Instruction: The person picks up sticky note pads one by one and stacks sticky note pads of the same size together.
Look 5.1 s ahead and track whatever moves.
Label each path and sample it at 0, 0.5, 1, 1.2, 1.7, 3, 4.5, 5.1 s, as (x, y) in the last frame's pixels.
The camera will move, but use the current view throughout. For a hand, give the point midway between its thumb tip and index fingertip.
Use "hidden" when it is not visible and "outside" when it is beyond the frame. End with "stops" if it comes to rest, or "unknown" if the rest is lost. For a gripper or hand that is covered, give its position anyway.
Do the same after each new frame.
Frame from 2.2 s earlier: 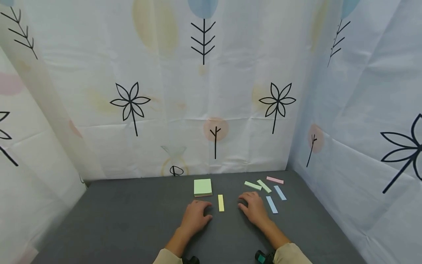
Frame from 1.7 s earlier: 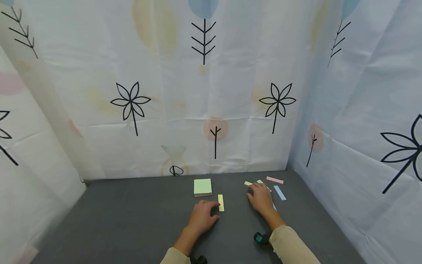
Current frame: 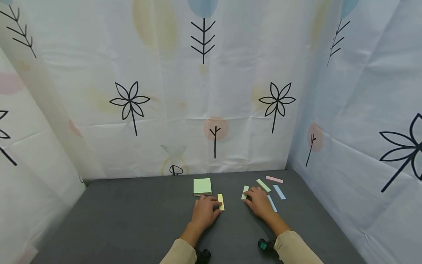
narrow green sticky note pad: (245, 192) (245, 192) (244, 193) (244, 192) (244, 193) (226, 192) (221, 201) (221, 201)
right hand: (243, 199) (244, 199) (245, 192) (247, 190) (246, 190) (227, 187) (221, 196) (221, 196)

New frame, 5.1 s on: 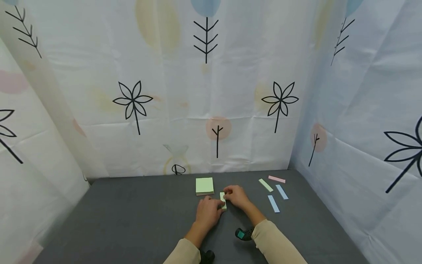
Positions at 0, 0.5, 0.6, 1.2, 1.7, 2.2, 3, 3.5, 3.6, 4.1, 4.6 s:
narrow green sticky note pad: (266, 186) (266, 186) (266, 186) (264, 183) (261, 185) (251, 189) (241, 192) stops
right hand: (223, 195) (237, 189) (242, 188) (259, 187) (258, 189) (248, 192) (240, 198) (240, 195) (242, 193) (243, 190) (241, 190)

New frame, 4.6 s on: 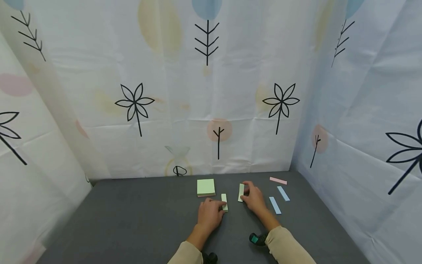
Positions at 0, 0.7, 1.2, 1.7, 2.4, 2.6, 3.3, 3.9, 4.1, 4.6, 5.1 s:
narrow green sticky note pad: (241, 193) (231, 190) (226, 193) (225, 198) stops
right hand: (242, 191) (232, 187) (227, 190) (225, 194) (224, 196) (224, 195) (235, 199) (255, 204) (263, 207) (273, 213) (267, 209)

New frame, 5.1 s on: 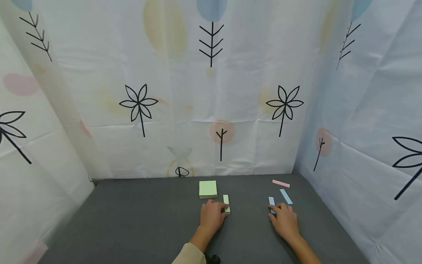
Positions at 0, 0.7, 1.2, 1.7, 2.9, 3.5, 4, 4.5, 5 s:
narrow blue sticky note pad: (272, 205) (257, 198) (254, 197) (254, 196) (254, 196) (253, 197) (240, 195) (229, 196) (227, 198)
right hand: (269, 212) (253, 205) (253, 202) (252, 200) (256, 194) (254, 193) (241, 191) (231, 192) (227, 193)

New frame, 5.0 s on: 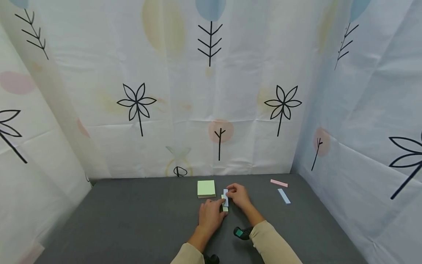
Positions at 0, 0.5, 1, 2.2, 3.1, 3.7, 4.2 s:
narrow blue sticky note pad: (284, 196) (284, 196) (284, 196) (284, 196) (282, 196) (279, 195) (265, 194)
right hand: (226, 193) (224, 195) (224, 196) (245, 195) (278, 196) (280, 197) (266, 196)

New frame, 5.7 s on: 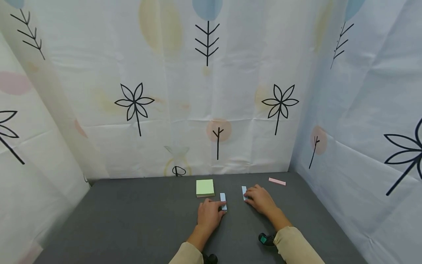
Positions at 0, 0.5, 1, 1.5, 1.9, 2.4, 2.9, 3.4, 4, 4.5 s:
narrow blue sticky note pad: (245, 194) (244, 193) (245, 193) (245, 195) (244, 198) (235, 191) (227, 193) (224, 195) (223, 200) (223, 201)
right hand: (244, 200) (244, 198) (245, 189) (245, 192) (244, 193) (236, 186) (227, 188) (224, 190) (222, 194) (222, 195)

